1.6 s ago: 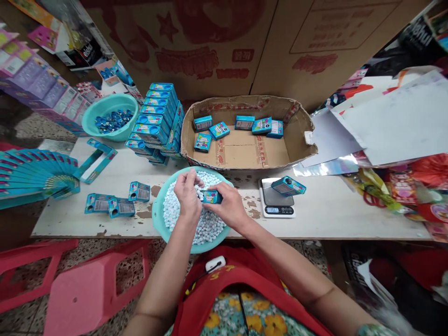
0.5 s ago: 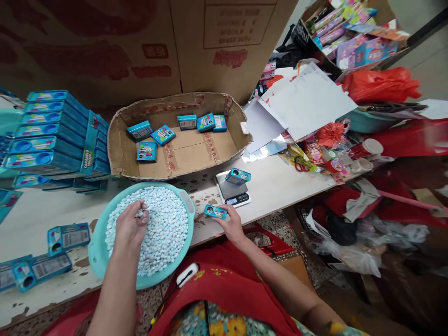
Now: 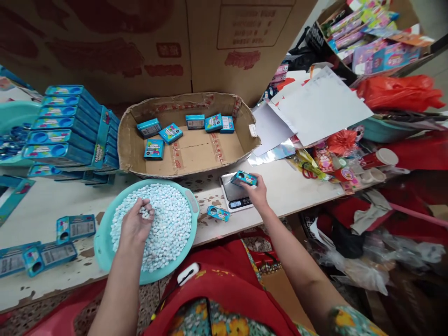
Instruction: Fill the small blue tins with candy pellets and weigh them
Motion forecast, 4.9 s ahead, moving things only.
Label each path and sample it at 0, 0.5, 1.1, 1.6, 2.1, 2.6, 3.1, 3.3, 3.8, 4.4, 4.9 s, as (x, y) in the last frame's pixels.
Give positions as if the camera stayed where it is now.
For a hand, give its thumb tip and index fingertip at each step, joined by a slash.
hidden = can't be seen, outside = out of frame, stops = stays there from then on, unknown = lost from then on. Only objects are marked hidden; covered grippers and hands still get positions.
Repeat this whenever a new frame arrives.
small blue candy tin: (218, 214) (218, 214) (218, 214) (218, 214) (230, 201) (242, 183) (242, 183) (242, 183) (242, 183) (176, 216) (168, 216)
small blue candy tin: (244, 179) (179, 201) (171, 204) (16, 211) (31, 215) (48, 220) stops
right hand: (242, 183)/(251, 174) (160, 214)/(160, 202) (139, 229)/(145, 206) (217, 214)/(221, 202) (227, 206)/(232, 196) (255, 189)/(264, 181) (265, 192)/(266, 189) (264, 188)/(261, 186) (238, 187)/(247, 177) (167, 228)/(174, 212) (161, 228)/(168, 210)

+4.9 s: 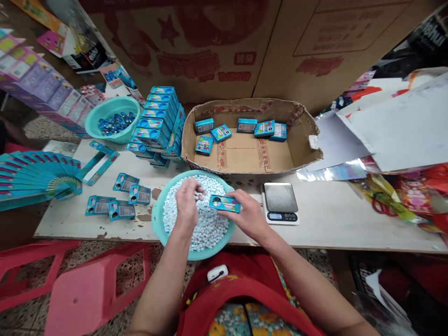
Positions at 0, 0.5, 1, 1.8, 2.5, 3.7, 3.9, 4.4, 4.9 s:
small blue candy tin: (225, 203) (151, 174) (151, 177) stops
small blue candy tin: (204, 145) (204, 145) (202, 146) (219, 158) (228, 199) (208, 201) (208, 200) (211, 200) (217, 197)
left hand: (200, 180)/(201, 185) (154, 174)/(137, 169) (152, 175)/(142, 174) (201, 191)/(199, 192) (184, 186)/(186, 189) (181, 175)/(185, 183) (182, 173)/(187, 181) (187, 172)/(191, 182) (195, 177)/(196, 179)
right hand: (221, 211)/(227, 198) (217, 154)/(222, 146) (204, 156)/(198, 142) (220, 164)/(218, 151) (224, 208)/(228, 196) (197, 209)/(203, 196) (198, 209)/(203, 195) (200, 205)/(205, 193) (212, 205)/(218, 190)

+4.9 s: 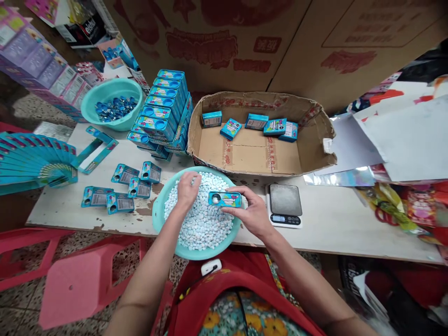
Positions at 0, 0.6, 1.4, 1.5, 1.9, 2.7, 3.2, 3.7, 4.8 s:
small blue candy tin: (225, 200) (224, 202) (214, 204) (218, 201) (213, 204) (215, 205) (301, 200) (296, 196) (296, 196)
small blue candy tin: (231, 129) (231, 129) (231, 129) (231, 129) (231, 129) (231, 129) (231, 129) (236, 126) (258, 209)
left hand: (201, 176)/(202, 178) (198, 184)/(196, 191) (189, 175)/(192, 186) (190, 175)/(192, 185) (192, 175)/(195, 184) (193, 177)/(197, 186) (232, 163)/(227, 155) (250, 133)/(239, 122) (261, 221)/(258, 202)
right hand: (223, 210)/(229, 194) (220, 211)/(227, 199) (207, 211)/(213, 198) (208, 211)/(214, 198) (209, 210)/(215, 197) (216, 218)/(221, 200) (312, 205)/(319, 199) (349, 216)/(353, 210) (284, 228)/(280, 205)

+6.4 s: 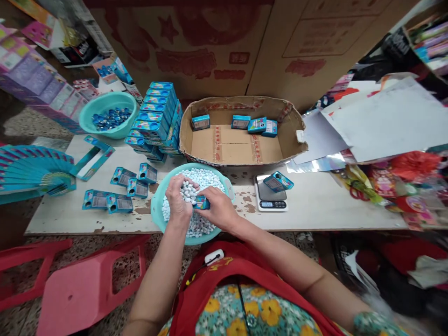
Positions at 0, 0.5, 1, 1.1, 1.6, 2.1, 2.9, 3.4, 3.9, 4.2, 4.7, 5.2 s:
small blue candy tin: (200, 202) (207, 192) (208, 191) (208, 187) (210, 188) (226, 192) (209, 196) (209, 195) (212, 193) (212, 192) (209, 189) (227, 188)
left hand: (182, 175)/(184, 182) (193, 166)/(193, 175) (191, 162)/(193, 169) (190, 162)/(192, 168) (198, 165)/(199, 170) (204, 173)/(202, 173) (189, 172)/(189, 177) (191, 166)/(190, 171) (191, 163)/(186, 163) (193, 162)/(196, 174) (210, 160)/(206, 169) (197, 153)/(200, 161)
right hand: (196, 209)/(197, 197) (202, 201)/(203, 187) (202, 196)/(205, 183) (202, 196)/(205, 183) (203, 194)/(207, 182) (223, 198)/(227, 183) (206, 201)/(209, 189) (203, 199)/(207, 187) (205, 197)/(210, 184) (206, 196)/(211, 183) (207, 196)/(211, 182) (231, 193)/(236, 180)

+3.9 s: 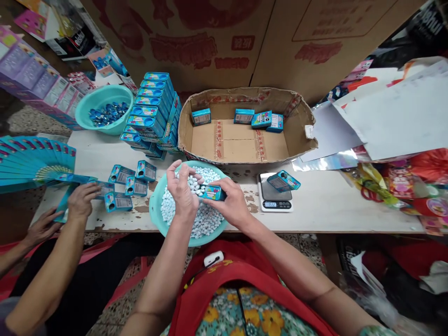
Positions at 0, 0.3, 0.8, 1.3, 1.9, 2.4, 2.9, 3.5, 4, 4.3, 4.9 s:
small blue candy tin: (283, 181) (283, 181) (283, 181) (283, 181) (283, 181) (277, 175) (214, 188) (203, 181) (148, 169) (146, 172) (146, 173)
small blue candy tin: (211, 193) (211, 192) (207, 190) (227, 188) (260, 203) (259, 204) (259, 204) (259, 204) (260, 202) (287, 180) (288, 177)
left hand: (186, 163)/(181, 162) (188, 162)/(192, 175) (207, 160)/(203, 170) (192, 151)/(197, 161) (218, 160)/(214, 167) (191, 165)/(190, 171) (190, 154)/(196, 172) (199, 184)/(196, 172) (156, 168)/(143, 167) (154, 169)/(141, 173) (219, 182)/(214, 181)
right hand: (203, 199)/(208, 185) (204, 198)/(209, 184) (204, 198)/(209, 183) (231, 196)/(236, 181) (263, 206)/(268, 198) (279, 174)/(287, 168) (210, 191)/(215, 179) (218, 189)/(226, 169) (261, 203)/(266, 198) (286, 182)/(293, 178) (318, 188)/(322, 186)

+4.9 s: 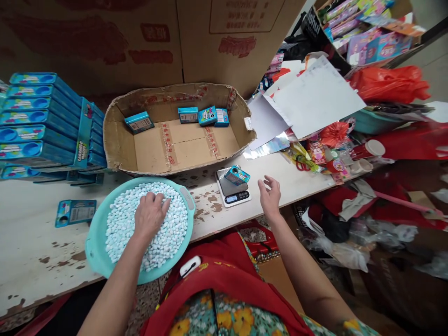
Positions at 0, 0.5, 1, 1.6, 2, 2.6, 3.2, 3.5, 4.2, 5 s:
small blue candy tin: (237, 175) (237, 175) (207, 190) (162, 208) (161, 210) (220, 186) (239, 177) stops
small blue candy tin: (207, 116) (207, 116) (207, 116) (207, 116) (207, 116) (207, 116) (207, 114) (209, 118) (197, 235) (150, 224)
left hand: (170, 201)/(165, 200) (120, 199)/(124, 199) (117, 188)/(128, 202) (94, 194)/(114, 211) (93, 194)/(117, 212) (150, 187)/(149, 186) (216, 120)/(220, 108) (219, 119)/(218, 112) (144, 206)/(134, 204) (76, 231)/(83, 232)
right hand: (261, 181)/(265, 177) (254, 173)/(250, 170) (201, 198)/(206, 185) (153, 222)/(155, 205) (151, 222)/(152, 206) (216, 194)/(220, 182) (243, 175)/(251, 161) (277, 155)/(284, 144) (203, 247)/(204, 226) (131, 244)/(130, 228)

